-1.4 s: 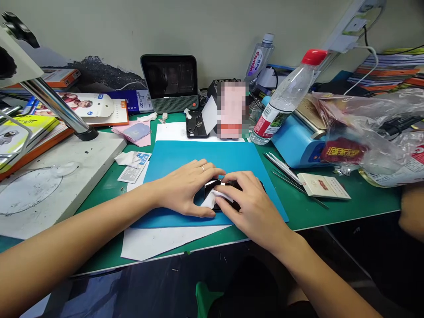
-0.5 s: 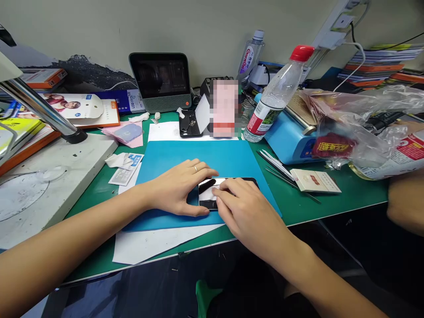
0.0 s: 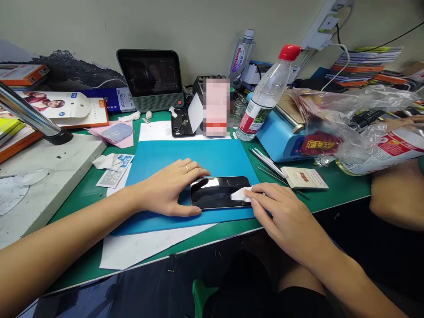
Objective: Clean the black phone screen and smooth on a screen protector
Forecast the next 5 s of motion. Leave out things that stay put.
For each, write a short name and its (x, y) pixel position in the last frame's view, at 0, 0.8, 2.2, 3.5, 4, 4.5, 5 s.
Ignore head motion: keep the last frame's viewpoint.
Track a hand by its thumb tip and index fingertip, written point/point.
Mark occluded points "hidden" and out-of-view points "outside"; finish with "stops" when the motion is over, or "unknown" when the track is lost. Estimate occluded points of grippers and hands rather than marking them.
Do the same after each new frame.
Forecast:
white cleaning wipe: (241, 194) (238, 183) (218, 184) (203, 184) (206, 186) (205, 186) (211, 205)
left hand: (202, 211)/(211, 178) (203, 212)/(211, 178) (204, 212)/(211, 178) (206, 214)/(199, 182) (209, 215)/(199, 182) stops
right hand: (254, 198)/(242, 196) (248, 185)/(240, 187) (223, 192)/(219, 189) (197, 204)/(202, 191) (199, 205)/(204, 189) (197, 208)/(200, 190) (207, 235)/(209, 208)

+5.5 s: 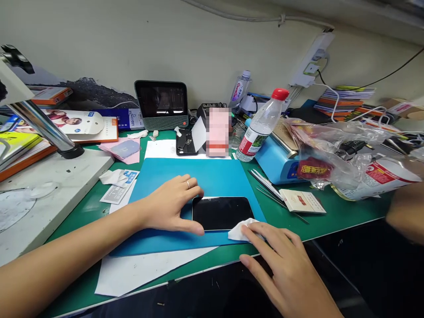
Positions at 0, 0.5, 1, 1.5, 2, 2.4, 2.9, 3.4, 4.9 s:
white cleaning wipe: (241, 231) (246, 219) (242, 209) (240, 204) (240, 207) (241, 207) (205, 200) (204, 204) (195, 206)
left hand: (206, 237)/(201, 201) (203, 240)/(202, 201) (204, 240)/(201, 201) (204, 241)/(200, 201) (204, 237)/(200, 201) (204, 240)/(200, 201) (205, 239)/(201, 201) (205, 239)/(200, 201) (198, 230)/(199, 200)
right hand: (244, 252)/(237, 228) (248, 241)/(244, 218) (241, 222)/(241, 207) (235, 216)/(240, 203) (240, 216)/(242, 205) (240, 214)/(241, 205) (203, 220)/(206, 205) (202, 222)/(205, 211) (190, 227)/(194, 203)

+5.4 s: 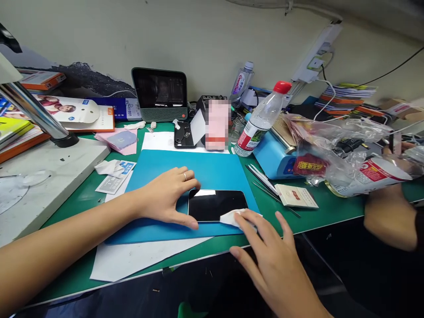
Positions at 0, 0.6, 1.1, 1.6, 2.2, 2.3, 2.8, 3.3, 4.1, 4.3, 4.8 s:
white cleaning wipe: (233, 217) (234, 209) (240, 206) (239, 200) (239, 199) (239, 201) (201, 191) (204, 200) (198, 197) (195, 198) (201, 203)
left hand: (199, 230)/(197, 193) (199, 229)/(197, 192) (198, 230)/(197, 193) (199, 230)/(199, 193) (199, 230)/(198, 193) (199, 232)/(198, 192) (196, 208)/(196, 187) (200, 225)/(196, 190) (198, 221)/(196, 189) stops
right hand: (231, 244)/(231, 216) (233, 226)/(232, 205) (238, 221)/(239, 202) (238, 213)/(239, 199) (240, 208)/(238, 196) (240, 210)/(238, 197) (194, 214)/(198, 194) (202, 212)/(203, 200) (190, 212)/(194, 197) (194, 211)/(196, 197) (210, 208)/(201, 206)

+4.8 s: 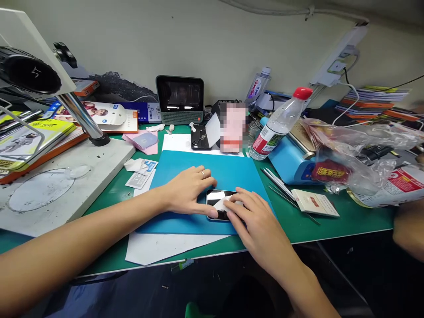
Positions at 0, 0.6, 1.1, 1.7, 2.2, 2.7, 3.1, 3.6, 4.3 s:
white cleaning wipe: (222, 204) (241, 184) stops
left hand: (220, 221)/(212, 192) (217, 234)/(213, 190) (215, 229)/(221, 182) (216, 227)/(222, 181) (216, 226)/(222, 182) (215, 226)/(221, 182) (215, 226)/(221, 181) (214, 227)/(221, 183) (215, 227)/(220, 185)
right hand: (229, 210)/(220, 207) (222, 191)/(215, 190) (217, 191)/(208, 194) stops

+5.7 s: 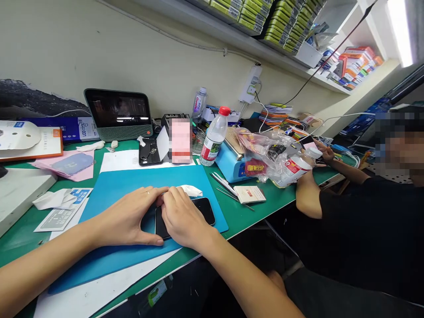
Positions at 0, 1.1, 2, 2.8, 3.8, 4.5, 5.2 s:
white cleaning wipe: (191, 191) (191, 191) (191, 191) (188, 189) (190, 208) (183, 206) (177, 203)
clear black-rimmed screen protector: hidden hidden (179, 195) (171, 178) (170, 185) stops
left hand: (163, 238)/(172, 193) (164, 235)/(173, 190) (160, 215)/(167, 190) (144, 169)/(154, 175) (164, 225)/(169, 204) (155, 216)/(171, 188) (153, 217)/(171, 187)
right hand: (165, 204)/(159, 208) (165, 204)/(159, 204) (210, 185)/(206, 183) (196, 185)/(195, 189) (182, 246)/(183, 206) (120, 312)/(143, 231) (147, 253)/(172, 200)

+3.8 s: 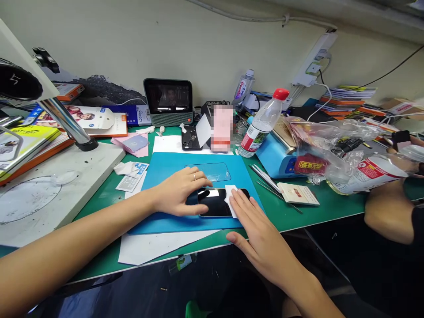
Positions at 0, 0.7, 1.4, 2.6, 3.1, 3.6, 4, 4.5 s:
white cleaning wipe: (231, 198) (224, 194) (217, 191) (235, 193) (194, 211) (245, 208) (244, 198) (193, 199)
left hand: (209, 208)/(212, 190) (206, 197)/(216, 175) (205, 198)/(215, 174) (209, 197)/(217, 178) (202, 188)/(216, 178) (209, 223)/(218, 187) (207, 191)/(210, 174) (198, 178)/(206, 173)
right hand: (225, 232)/(227, 194) (175, 268)/(190, 209) (194, 228)/(214, 187) (216, 225)/(231, 188) (177, 256)/(192, 203) (237, 240)/(241, 201) (236, 222)/(242, 189) (176, 232)/(194, 188)

